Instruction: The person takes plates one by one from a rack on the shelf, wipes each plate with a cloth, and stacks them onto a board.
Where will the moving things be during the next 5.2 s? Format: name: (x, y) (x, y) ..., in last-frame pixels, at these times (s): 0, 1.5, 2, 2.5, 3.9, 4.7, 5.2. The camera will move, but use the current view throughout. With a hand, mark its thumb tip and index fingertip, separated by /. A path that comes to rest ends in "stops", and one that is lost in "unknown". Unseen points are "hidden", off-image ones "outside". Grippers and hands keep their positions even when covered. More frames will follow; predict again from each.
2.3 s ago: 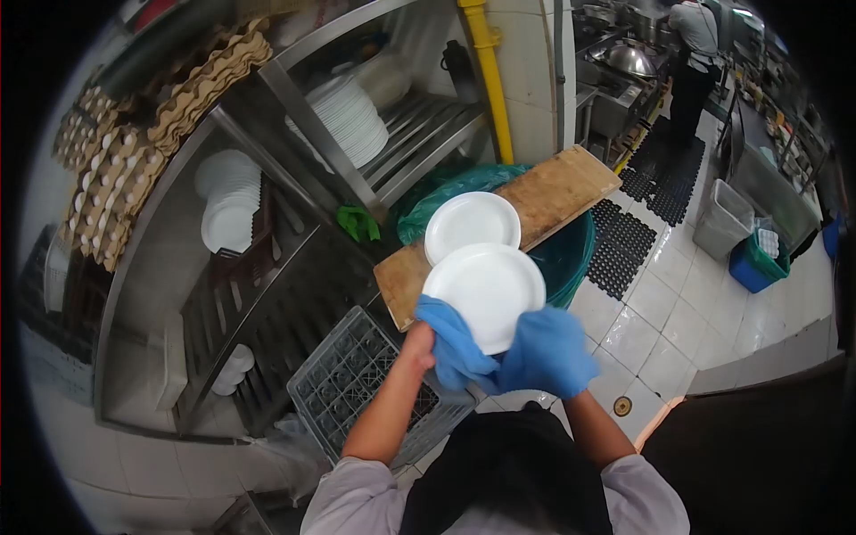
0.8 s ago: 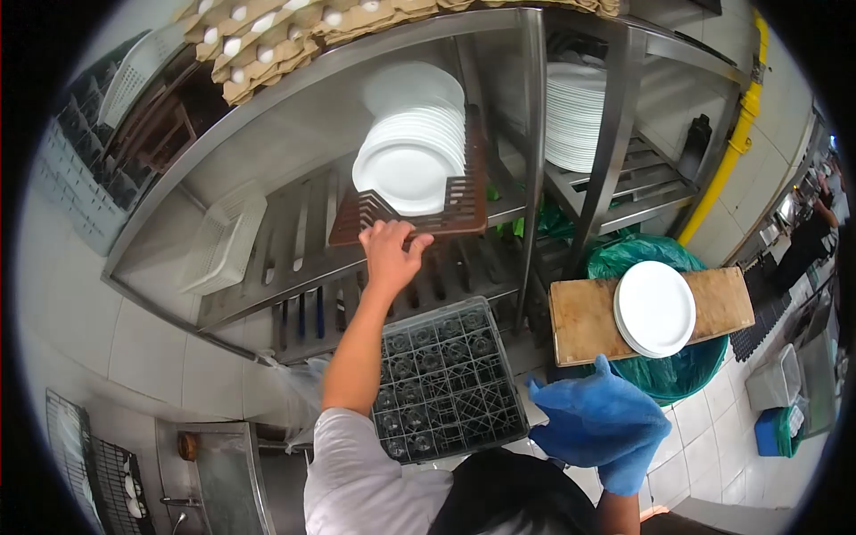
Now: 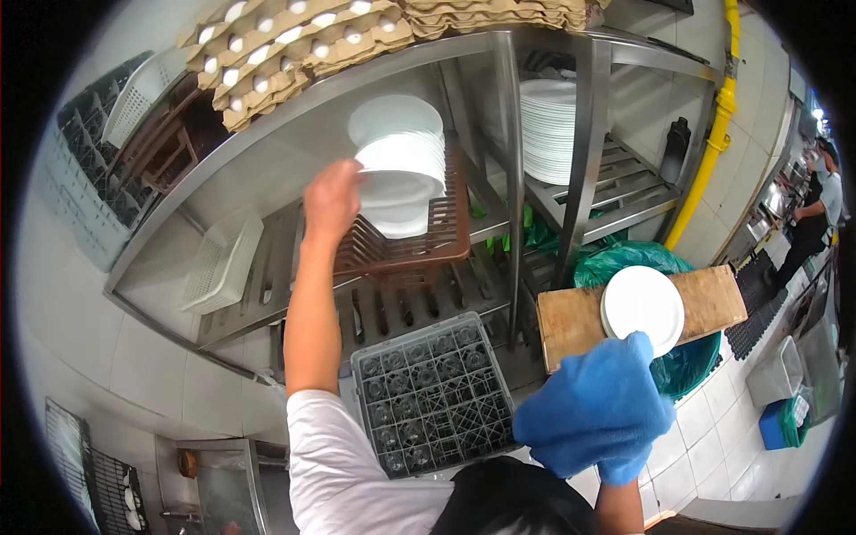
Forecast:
blue cloth: (595, 408) (625, 396) (628, 403) (678, 400) (647, 418) (639, 430) (631, 407)
white plate: (396, 189) (637, 377) (618, 391) (637, 360) (654, 332) (642, 356) (659, 305)
left hand: (361, 174)/(359, 166) (629, 426)/(651, 384) (653, 359)/(677, 341) (608, 337)/(614, 320) (618, 363)/(619, 348) (592, 357)/(592, 345) (603, 292)/(604, 291)
right hand: (602, 382)/(612, 373) (634, 438)/(656, 411) (665, 386)/(674, 383) (691, 364)/(695, 361) (681, 375)/(687, 369) (658, 401)/(660, 390) (658, 412)/(656, 411)

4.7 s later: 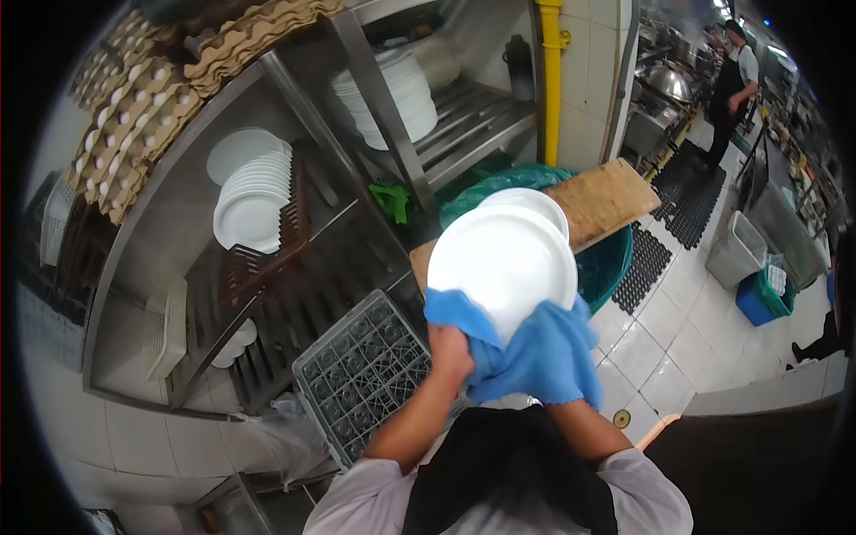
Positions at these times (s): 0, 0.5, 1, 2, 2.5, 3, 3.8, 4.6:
blue cloth: (524, 354) (525, 332) (505, 342) (456, 360) (563, 362) (504, 296) (542, 346) (523, 355)
white plate: (502, 277) (525, 219) stops
white plate: (249, 221) (249, 221) (249, 221) (369, 302) (494, 290) (514, 308) (511, 281) (483, 268)
left hand: (448, 294)/(453, 283) (465, 229)/(471, 228) (351, 283)/(348, 260) (292, 287)/(282, 287) (354, 341)/(356, 324) (478, 290)/(497, 246) (449, 300)/(455, 285) (415, 312)/(427, 295)
right hand: (514, 319)/(521, 306) (534, 330)/(535, 329) (497, 310)/(503, 297) (422, 359)/(420, 339) (527, 359)/(551, 325) (525, 387)/(551, 330) (553, 328)/(564, 314) (533, 299)/(537, 280)

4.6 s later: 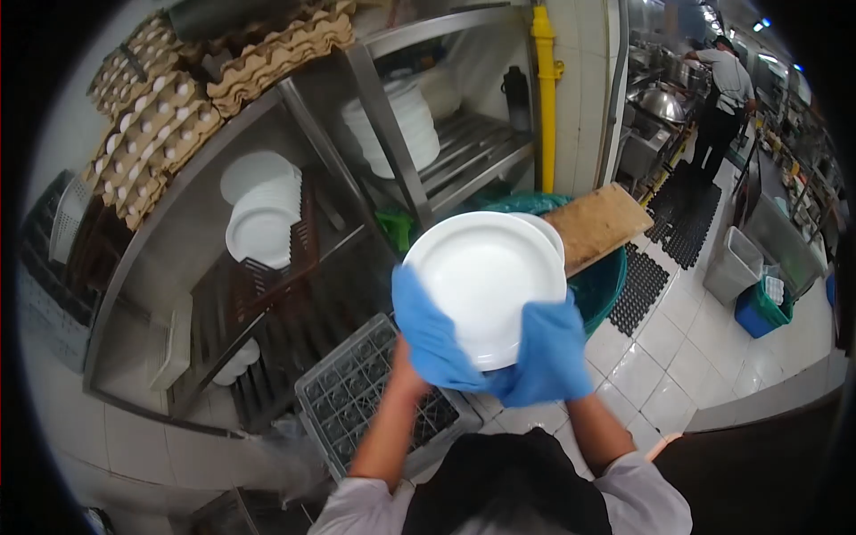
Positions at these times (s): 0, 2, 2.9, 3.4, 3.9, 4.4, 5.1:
blue cloth: (522, 368) (518, 357) (571, 350) (484, 345) (493, 336) (491, 369) (528, 374)
white plate: (483, 289) (497, 288) (522, 241) stops
white plate: (259, 237) (259, 237) (259, 237) (268, 235) (236, 238) (403, 315) (502, 304)
left hand: (419, 330)/(430, 314) (447, 320)/(465, 312) (436, 331)/(438, 310) (250, 218)/(239, 208) (201, 239)/(193, 240) (386, 360)/(393, 334) (496, 350)/(516, 290)
right hand: (530, 314)/(533, 297) (529, 330)/(532, 337) (564, 259)/(577, 223) (479, 311)/(480, 282) (483, 311)/(478, 285) (450, 361)/(460, 323) (531, 341)/(535, 326)

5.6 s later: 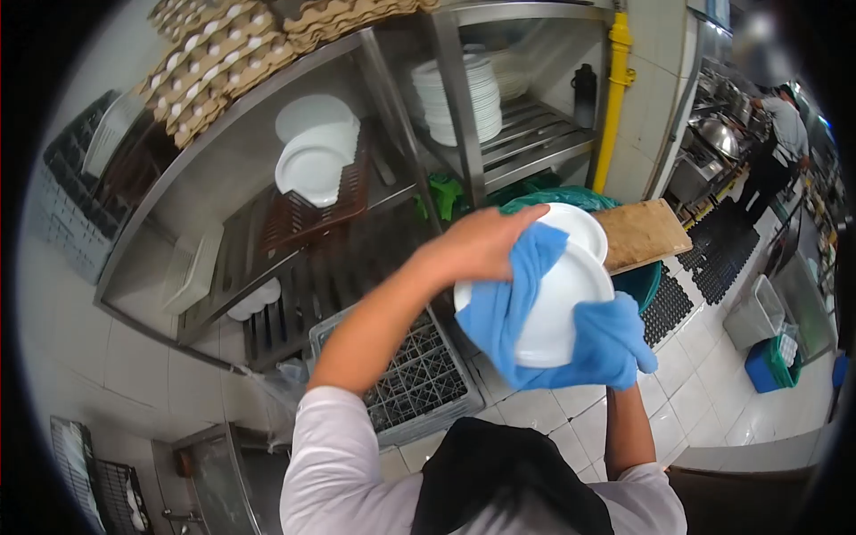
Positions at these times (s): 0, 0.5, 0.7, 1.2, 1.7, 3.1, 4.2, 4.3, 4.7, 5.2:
blue cloth: (548, 354) (530, 356) (571, 336) (564, 329) (552, 339) (587, 321) (510, 309) (503, 307) (488, 330) (574, 369)
white plate: (538, 297) (529, 287) (536, 278) (523, 260) (525, 270) (565, 233) stops
white plate: (312, 174) (312, 174) (312, 174) (312, 174) (312, 174) (312, 174) (315, 160) (305, 158) (409, 275) (552, 271)
left hand: (524, 271)/(546, 217) (498, 326)/(493, 306) (480, 289)/(490, 270) (473, 294)/(472, 277) (489, 330)/(482, 304) (505, 242)/(501, 247) (287, 150)/(284, 145) (270, 156)/(268, 150) (353, 247)/(340, 242) (378, 286)/(365, 267)
right hand: (574, 320)/(591, 306) (541, 332)/(560, 340) (569, 302)/(577, 292) (564, 303)/(578, 299) (569, 298)/(583, 287) (598, 306)/(606, 298) (508, 285)/(512, 253) (507, 272)/(502, 232) (478, 327)/(470, 302) (613, 324)/(611, 320)

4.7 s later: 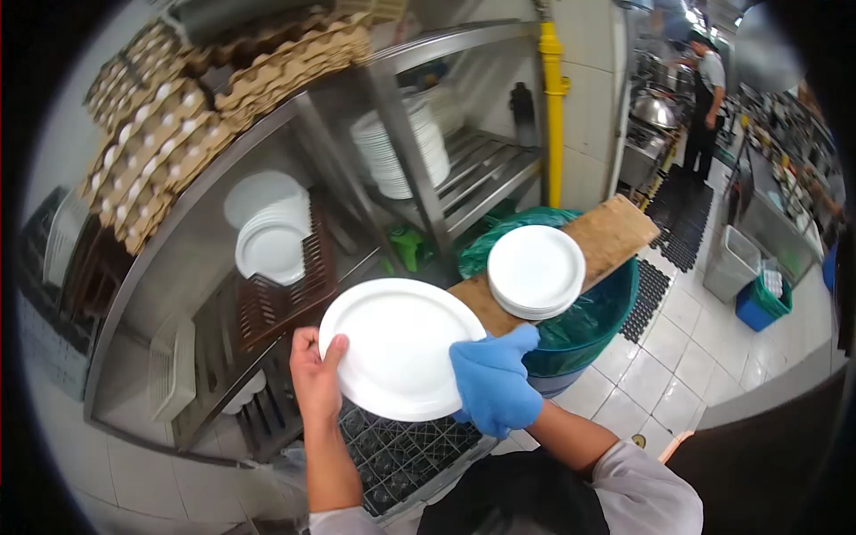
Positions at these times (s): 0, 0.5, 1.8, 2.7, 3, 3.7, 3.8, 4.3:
blue cloth: (495, 381) (587, 391) (546, 377) (553, 368) (542, 426) (559, 367) (598, 357) (486, 375)
white plate: (403, 349) (548, 305) (543, 330) (476, 381) (520, 344) (544, 262) stops
left hand: (340, 337)/(325, 333) (372, 365)/(354, 349) (491, 329)/(493, 313) (438, 320)/(474, 283) (471, 358)/(490, 343) (489, 288)/(491, 288) (479, 345)/(482, 328) (250, 210)/(241, 205)
right hand: (484, 381)/(470, 359) (612, 337)/(609, 334) (575, 337)/(577, 333) (543, 337)/(549, 333) (572, 342)/(571, 341) (572, 359)/(577, 351) (600, 332)/(609, 321) (468, 365)/(466, 343)

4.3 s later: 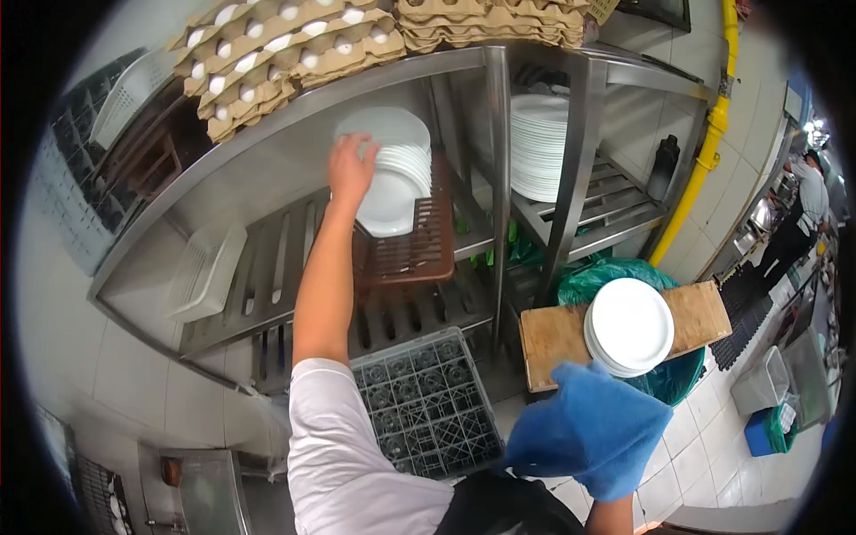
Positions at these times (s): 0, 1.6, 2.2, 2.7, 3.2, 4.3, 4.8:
blue cloth: (588, 428) (626, 446) (607, 445) (615, 432) (602, 406) (630, 420) (604, 435)
white plate: (385, 201) (591, 371) (609, 393) (619, 402) (610, 379) (608, 384) (593, 349)
left hand: (376, 144)/(367, 133) (505, 441)/(504, 421) (614, 411)/(632, 361) (645, 420)/(661, 381) (642, 452)/(656, 399) (582, 377)/(576, 359) (567, 393)/(560, 382)
right hand: (573, 412)/(583, 392) (633, 422)/(646, 401) (607, 436)/(622, 415) (638, 422)/(630, 405) (608, 435)/(613, 418) (659, 391)/(659, 373) (608, 399)/(624, 385)

